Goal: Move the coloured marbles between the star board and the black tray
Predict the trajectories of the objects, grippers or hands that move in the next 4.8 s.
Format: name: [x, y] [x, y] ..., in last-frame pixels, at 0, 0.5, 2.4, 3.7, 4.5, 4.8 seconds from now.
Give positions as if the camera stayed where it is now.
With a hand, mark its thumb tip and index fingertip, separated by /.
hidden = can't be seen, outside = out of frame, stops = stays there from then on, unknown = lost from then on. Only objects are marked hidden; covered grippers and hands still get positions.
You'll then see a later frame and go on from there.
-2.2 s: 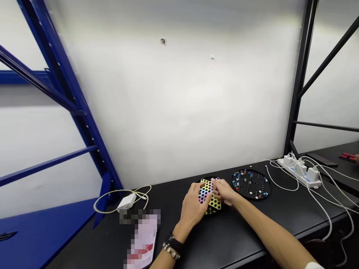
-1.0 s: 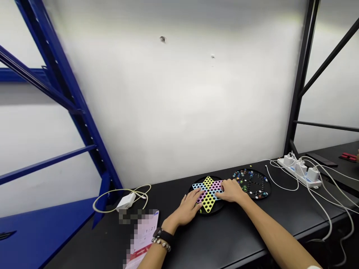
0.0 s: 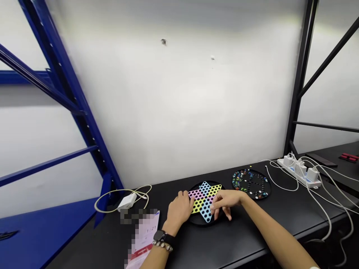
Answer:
star-shaped checkers board: [205, 200] [205, 201] [200, 199] [203, 192] stops
left hand: [191, 196]/[187, 197] [189, 201]/[190, 202] [215, 196]/[215, 189] [214, 209]/[216, 198] stops
right hand: [210, 210]/[214, 216] [211, 210]/[213, 214] [209, 180]/[213, 192] [213, 194]/[212, 192] [242, 179]/[238, 175] [239, 179]/[237, 177]

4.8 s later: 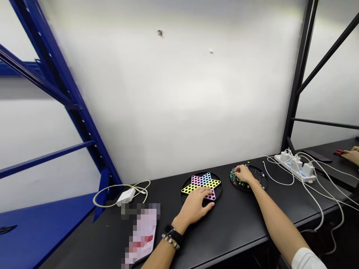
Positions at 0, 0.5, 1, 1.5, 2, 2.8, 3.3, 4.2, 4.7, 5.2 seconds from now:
right hand: [236, 174]/[234, 173] [236, 170]/[235, 173] [241, 171]/[245, 176] [241, 187]/[241, 183] [245, 191]/[243, 185] [237, 193]/[236, 184] [233, 190]/[235, 188] [234, 166]/[237, 172] [231, 178]/[234, 178] [238, 161]/[238, 164]

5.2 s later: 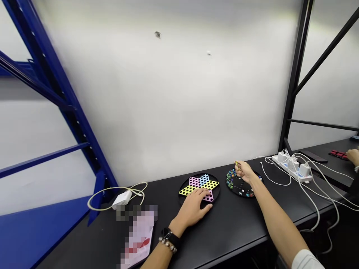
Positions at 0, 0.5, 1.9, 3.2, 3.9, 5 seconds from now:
handful of yellow-green marbles: [238, 166] hidden [250, 163] hidden hidden [215, 192]
right hand: [236, 162]/[236, 165] [240, 163]/[238, 165] [248, 159]/[251, 163] [212, 170]/[218, 178] [206, 184]/[208, 191] [245, 173]/[241, 167]

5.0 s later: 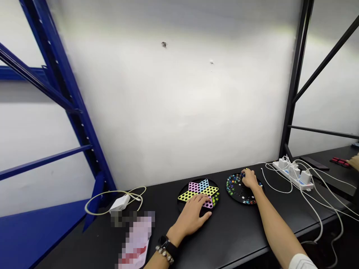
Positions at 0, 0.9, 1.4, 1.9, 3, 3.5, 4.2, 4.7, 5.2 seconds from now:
right hand: [246, 179]/[242, 173] [241, 176]/[239, 176] [239, 173]/[239, 172] [243, 165]/[241, 168] [240, 166]/[240, 169] [230, 181]/[231, 182] [244, 170]/[244, 173] [241, 176]/[241, 173] [237, 176]/[237, 175]

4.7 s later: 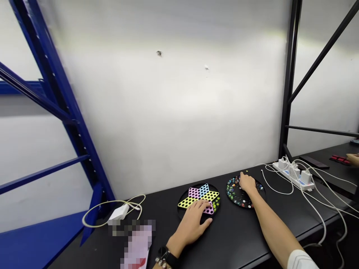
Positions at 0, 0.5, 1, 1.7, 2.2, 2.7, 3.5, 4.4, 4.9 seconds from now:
star-shaped checkers board: [198, 200] [198, 200] [198, 200] [198, 200] [198, 200] [198, 200] [198, 200] [206, 208] [206, 208]
handful of yellow-green marbles: [216, 204] [216, 204] [216, 204] [216, 204] [216, 204] [216, 204] [216, 204] [215, 226] [215, 227]
left hand: [210, 219]/[212, 207] [209, 220]/[212, 207] [209, 219]/[212, 207] [210, 219]/[212, 207] [210, 219]/[212, 206] [210, 219]/[212, 207] [210, 219]/[213, 207] [207, 221]/[206, 225] [210, 219]/[207, 224]
right hand: [241, 178]/[242, 176] [238, 179]/[238, 177] [253, 167]/[250, 168] [251, 168]/[251, 170] [255, 181]/[260, 185] [255, 189]/[257, 187] [239, 183]/[242, 184] [213, 182]/[222, 190] [210, 192]/[219, 204]

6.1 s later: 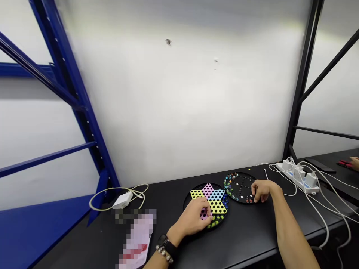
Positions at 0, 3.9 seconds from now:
right hand: [255, 204]/[255, 196] [226, 174]/[226, 177]

